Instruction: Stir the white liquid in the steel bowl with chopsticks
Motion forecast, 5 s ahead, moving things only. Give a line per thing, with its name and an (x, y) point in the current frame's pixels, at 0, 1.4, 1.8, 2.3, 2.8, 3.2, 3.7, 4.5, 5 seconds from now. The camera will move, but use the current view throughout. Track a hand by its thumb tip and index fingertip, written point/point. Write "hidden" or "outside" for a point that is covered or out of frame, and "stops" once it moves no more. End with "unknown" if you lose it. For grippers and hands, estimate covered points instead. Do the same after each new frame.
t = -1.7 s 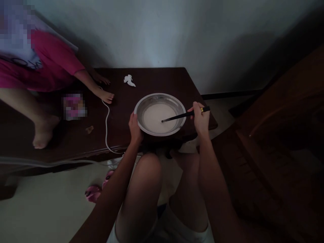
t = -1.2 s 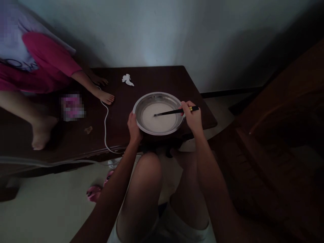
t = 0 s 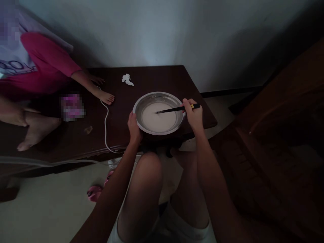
black chopsticks with gold bands: (178, 109) (186, 113) (187, 113) (184, 107) (179, 110) (184, 111) (184, 124) (178, 127) (177, 123)
right hand: (187, 99)/(184, 109) (192, 99)/(187, 111) (194, 99)/(189, 111) (189, 91)/(184, 104) (184, 94)/(182, 106) (188, 95)/(186, 108) (195, 113)/(189, 122) (189, 121)/(181, 128) (186, 121)/(180, 127)

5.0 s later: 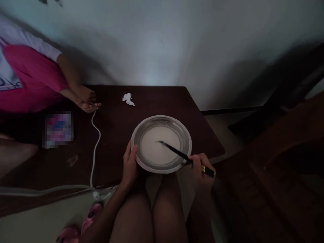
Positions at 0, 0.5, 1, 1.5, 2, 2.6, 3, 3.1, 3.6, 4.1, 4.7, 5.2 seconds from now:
black chopsticks with gold bands: (186, 158) (197, 164) (188, 160) (193, 162) (185, 168) (190, 169) (183, 162) (190, 161) (184, 160) (192, 165) (191, 166) (192, 162)
right hand: (198, 158)/(189, 163) (207, 159)/(198, 164) (199, 159)/(193, 163) (201, 160)/(192, 164) (195, 165)/(188, 168) (199, 163)/(190, 167) (194, 162)/(188, 165) (198, 161)/(191, 165) (195, 161)/(189, 164) (198, 160)/(192, 164) stops

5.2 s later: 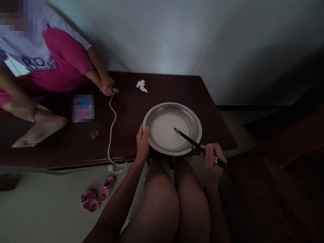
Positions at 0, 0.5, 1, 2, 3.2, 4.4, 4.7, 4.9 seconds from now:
black chopsticks with gold bands: (199, 147) (192, 145) (197, 149) (205, 127) (197, 130) (190, 123) (173, 114) (188, 113)
right hand: (206, 146)/(199, 149) (203, 146)/(197, 149) (206, 145)/(198, 149) (210, 111)/(204, 124) (210, 121)/(203, 131) (192, 107)/(191, 119) (169, 102)/(174, 112) (185, 102)/(189, 113)

